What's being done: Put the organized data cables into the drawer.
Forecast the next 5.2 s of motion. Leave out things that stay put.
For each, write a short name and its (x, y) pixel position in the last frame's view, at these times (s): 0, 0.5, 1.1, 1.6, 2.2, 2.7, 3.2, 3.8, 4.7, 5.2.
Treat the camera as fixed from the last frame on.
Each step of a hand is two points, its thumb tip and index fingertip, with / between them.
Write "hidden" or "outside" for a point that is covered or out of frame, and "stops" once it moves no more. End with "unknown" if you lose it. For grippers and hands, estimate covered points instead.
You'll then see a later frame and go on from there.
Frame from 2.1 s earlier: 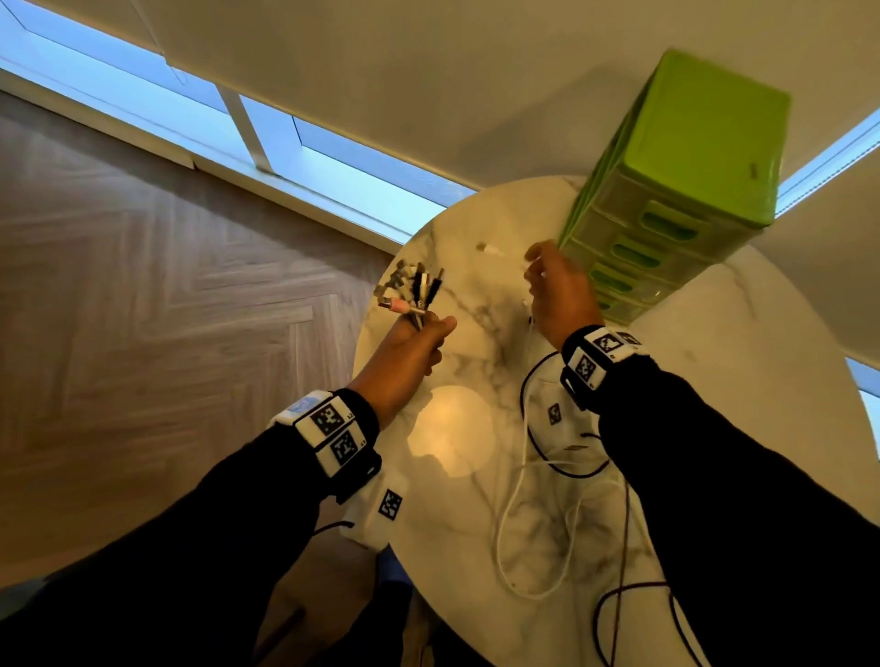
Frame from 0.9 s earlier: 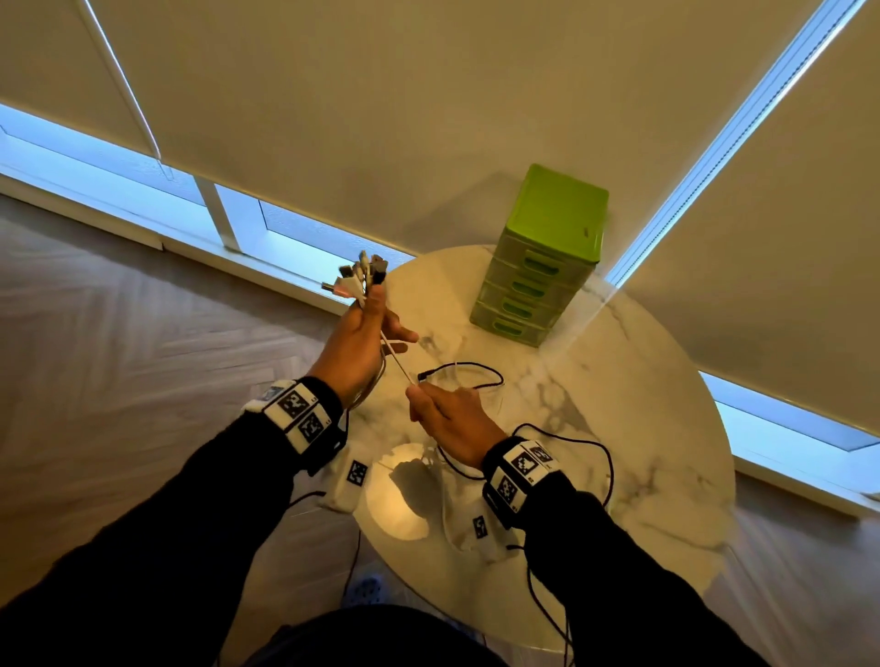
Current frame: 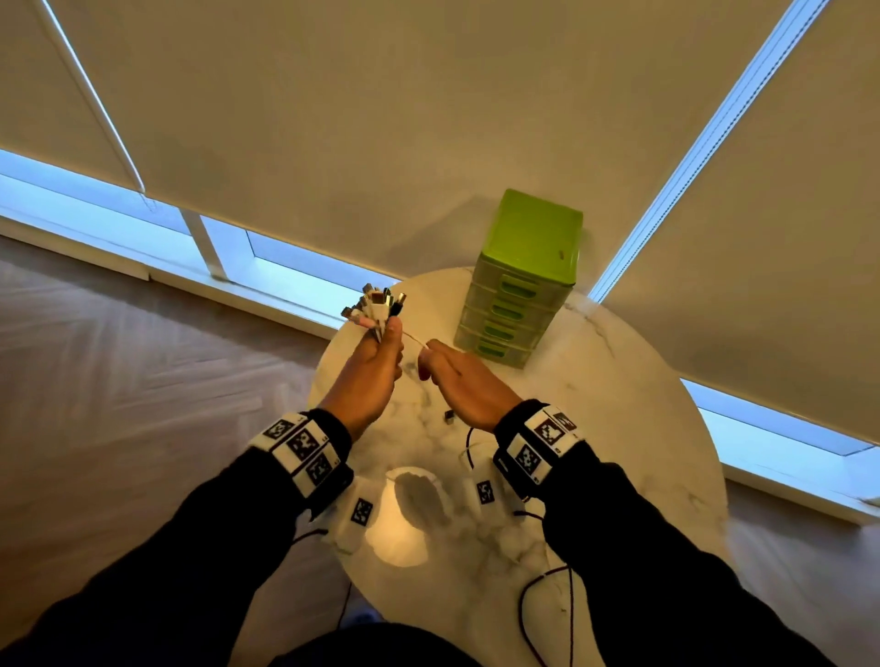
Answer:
bundle of data cables: (377, 314) (324, 280) (382, 328) (323, 276) (326, 290) (246, 289) (65, 367) (6, 392) (37, 372) (107, 340)
white data cable: (415, 340) (396, 367) (419, 346) (401, 362) (426, 407) (305, 364) (197, 351) (96, 402) (146, 483) hidden
left hand: (400, 313)/(396, 334) (346, 286)/(362, 305) (402, 325)/(409, 359) (353, 285)/(349, 304) (359, 298)/(367, 322) (286, 289)/(289, 318) (82, 340)/(124, 367) (41, 376)/(66, 395) (52, 349)/(67, 385) (135, 373)/(160, 344)
right hand: (428, 351)/(424, 379) (427, 403)/(438, 441) (435, 337)/(437, 362) (430, 418)/(443, 434) (460, 388)/(458, 358) (342, 445)/(328, 361) (228, 368)/(240, 382) (218, 471)/(248, 408) (218, 485)/(244, 413) (122, 383)/(114, 405)

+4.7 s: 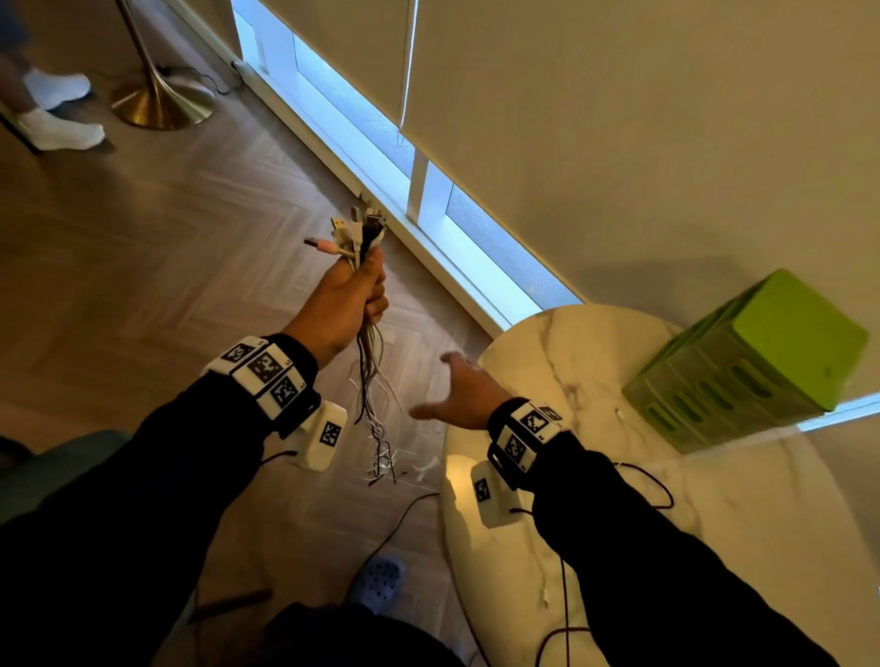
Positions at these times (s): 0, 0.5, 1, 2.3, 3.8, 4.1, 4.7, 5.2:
bundle of data cables: (362, 261) (427, 263) (491, 262) (587, 368) (573, 426) (576, 431) (618, 441) (604, 412)
thin white data cable: (551, 548) (551, 548) (551, 548) (551, 548) (563, 520) (607, 478) (669, 464) (685, 461)
left hand: (377, 248)/(375, 281) (443, 302)/(450, 282) (414, 333)/(396, 325) (603, 391)/(581, 404) (590, 450)/(577, 472) (593, 467)/(599, 476) (648, 477)/(639, 489) (641, 435)/(636, 455)
right hand: (407, 410)/(440, 359) (417, 301)/(405, 316) (468, 302)/(461, 301) (489, 477)/(509, 449) (534, 571)/(530, 559) (582, 513)/(580, 505) (653, 464)/(646, 450) (657, 467)/(690, 453)

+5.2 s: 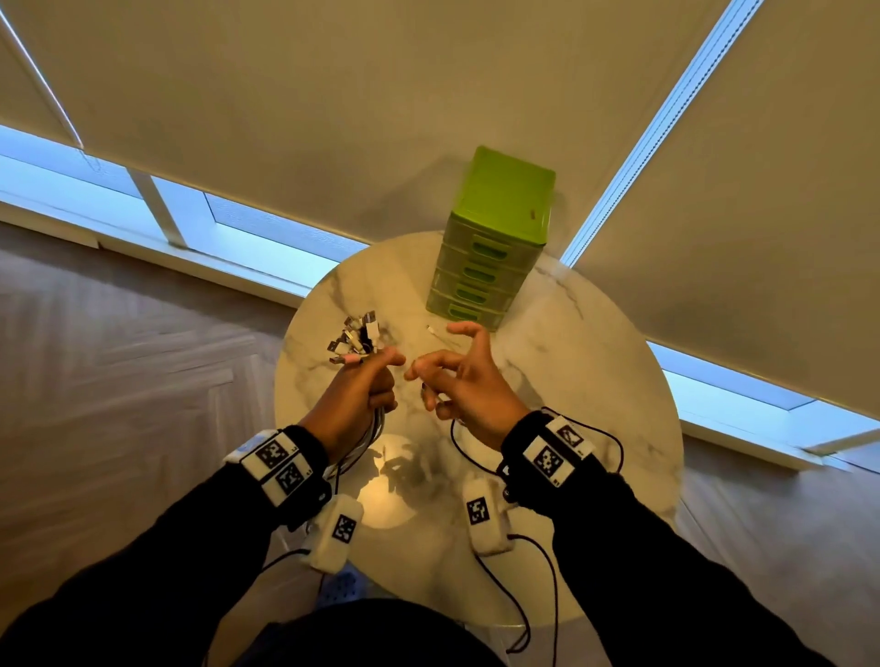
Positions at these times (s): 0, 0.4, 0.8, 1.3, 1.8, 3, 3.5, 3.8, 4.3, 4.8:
bundle of data cables: (360, 342) (361, 345) (325, 318) (273, 252) (337, 303) (347, 290) (263, 246) (315, 263) (359, 285) (318, 273)
thin white data cable: (443, 344) (396, 375) (349, 383) (361, 383) (364, 343) (387, 319) (404, 317) (419, 282) (427, 330) (390, 317)
left hand: (397, 344)/(406, 362) (389, 340)/(434, 360) (335, 305)/(355, 348) (301, 242)/(305, 286) (368, 305)/(370, 351) (386, 301)/(380, 325) (306, 249)/(304, 271) (354, 272)/(366, 289) (399, 284)/(403, 316) (363, 285)/(356, 325)
right hand: (418, 362)/(445, 335) (387, 382)/(385, 375) (370, 403)/(368, 431) (419, 389)/(423, 422) (364, 346)/(365, 354) (396, 330)/(399, 353) (475, 376)/(474, 395) (454, 319)/(445, 323) (418, 310)/(400, 307) (414, 334)/(409, 320)

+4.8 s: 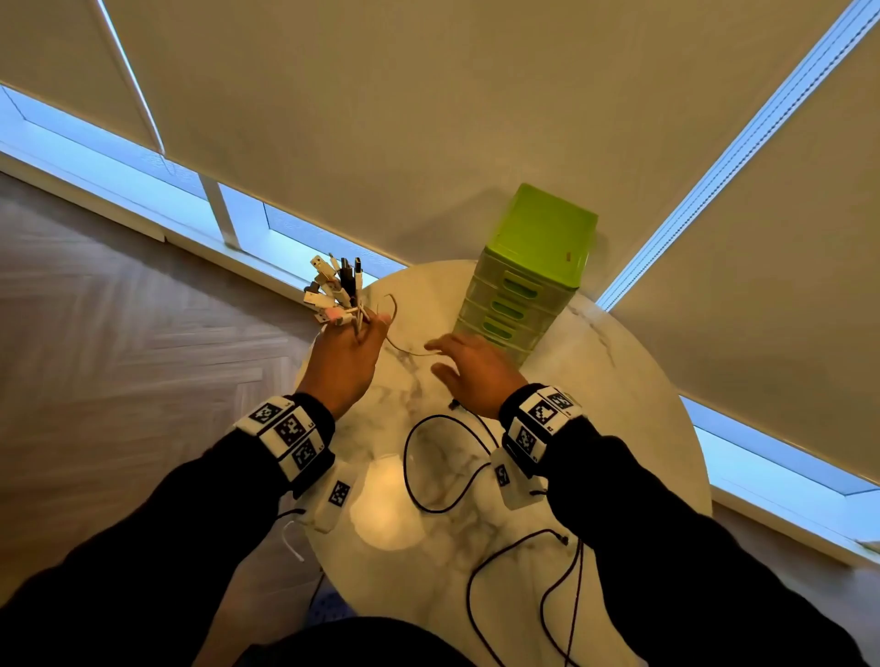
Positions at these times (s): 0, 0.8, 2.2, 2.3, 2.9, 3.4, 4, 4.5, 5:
bundle of data cables: (342, 296) (97, 306) (36, 309) (36, 308) (24, 312) (132, 321) (186, 317) (175, 301) (215, 254)
thin white data cable: (403, 349) (218, 390) (154, 413) (142, 402) (154, 456) hidden hidden hidden hidden
left hand: (385, 312)/(371, 351) (152, 297)/(167, 329) (70, 289)/(90, 337) (71, 287)/(92, 338) (60, 292)/(74, 336) (164, 317)/(173, 352) (177, 409)/(214, 343) (158, 348)/(144, 350) (191, 442)/(204, 389)
right hand: (431, 365)/(428, 350) (267, 431)/(276, 424) (175, 390)/(172, 397) (157, 403)/(163, 397) (250, 497)/(269, 454) (137, 365)/(113, 356) (162, 350)/(165, 364) (94, 343)/(51, 383) (199, 265)/(228, 271)

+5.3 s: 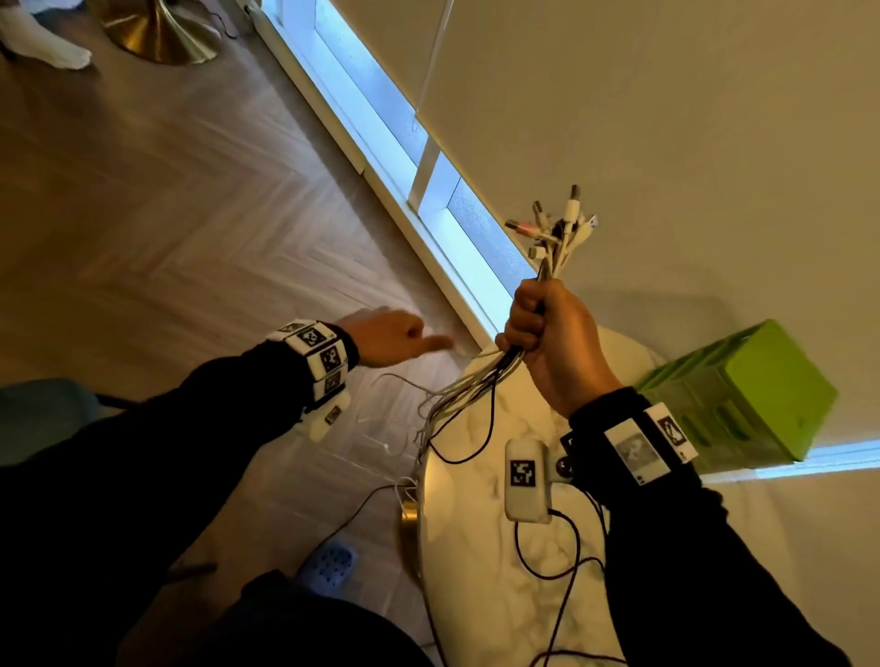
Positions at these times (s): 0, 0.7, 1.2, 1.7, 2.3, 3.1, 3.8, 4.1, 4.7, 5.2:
bundle of data cables: (546, 275) (439, 288) (408, 266) (406, 249) (511, 237) (574, 243) (563, 360) (633, 453) (627, 424) (609, 421)
black data cable: (571, 568) (571, 568) (571, 568) (571, 568) (571, 568) (571, 568) (571, 568) (571, 568) (571, 568) (661, 580)
left hand: (456, 336)/(414, 354) (469, 290)/(480, 306) (428, 255)/(406, 286) (426, 238)/(436, 265) (416, 298)/(411, 285) (439, 336)/(431, 331) (590, 353)/(592, 392) (665, 480)/(610, 499) (637, 437)/(628, 457) (619, 436)/(614, 450)
right hand: (522, 295)/(549, 310) (428, 344)/(433, 342) (360, 389)/(387, 403) (367, 296)/(359, 290) (484, 249)/(504, 267) (543, 255)/(562, 279) (534, 403)/(553, 414) (503, 479)/(510, 490) (593, 503)/(585, 498) (594, 517)/(600, 514)

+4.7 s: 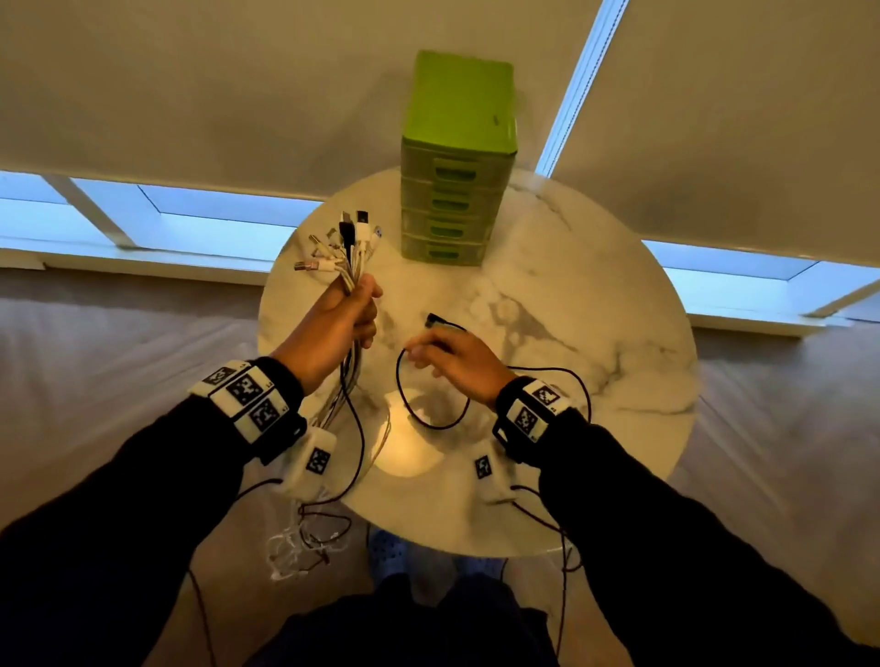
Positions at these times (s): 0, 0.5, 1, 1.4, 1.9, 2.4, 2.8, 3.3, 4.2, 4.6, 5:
bundle of data cables: (349, 275) (353, 281) (328, 276) (312, 278) (248, 258) (193, 212) (229, 242) (72, 185) (127, 227) (178, 245) (23, 291)
black data cable: (543, 369) (469, 395) (442, 343) (366, 363) (321, 354) (352, 277) (380, 417) (356, 358) (316, 389) (334, 294) (78, 362)
left hand: (367, 275)/(378, 298) (369, 284)/(384, 296) (371, 280)/(363, 290) (339, 272)/(366, 280) (269, 262)/(298, 285) (216, 203)/(233, 251) (253, 237)/(277, 264) (106, 171)/(126, 205) (161, 213)/(164, 234) (220, 250)/(218, 274) (75, 278)/(85, 311)
right hand: (412, 349)/(408, 351) (460, 339)/(465, 330) (454, 227)/(449, 222) (349, 307)/(346, 306) (346, 366)/(359, 403) (402, 299)/(407, 330) (289, 330)/(299, 334) (421, 374)/(442, 401) (356, 417)/(378, 440) (358, 299)/(378, 334) (118, 356)/(150, 384)

